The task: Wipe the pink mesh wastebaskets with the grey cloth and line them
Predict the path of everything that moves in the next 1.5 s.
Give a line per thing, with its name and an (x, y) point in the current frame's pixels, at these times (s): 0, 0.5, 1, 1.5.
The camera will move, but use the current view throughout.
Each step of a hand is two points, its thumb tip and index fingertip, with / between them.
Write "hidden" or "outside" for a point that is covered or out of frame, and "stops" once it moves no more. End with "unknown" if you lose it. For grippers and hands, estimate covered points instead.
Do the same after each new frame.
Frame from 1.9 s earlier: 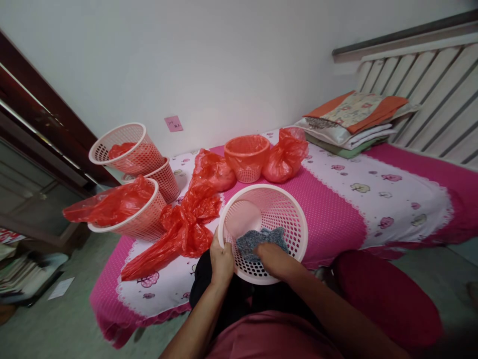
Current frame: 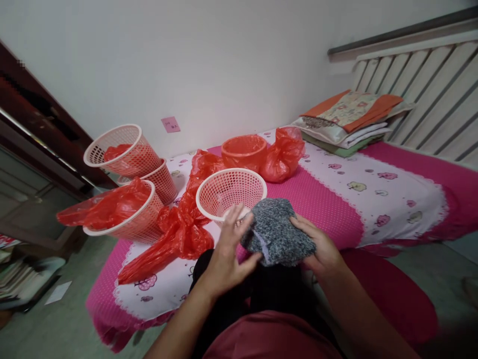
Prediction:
grey cloth: (278, 232) (245, 263) (244, 242) (246, 236)
left hand: (256, 248)/(252, 213) (229, 217)/(228, 217) (205, 210)/(205, 212) (207, 213)/(195, 200)
right hand: (288, 217)/(277, 209) (259, 263)/(252, 249) (283, 224)/(288, 229) (286, 217)/(289, 218)

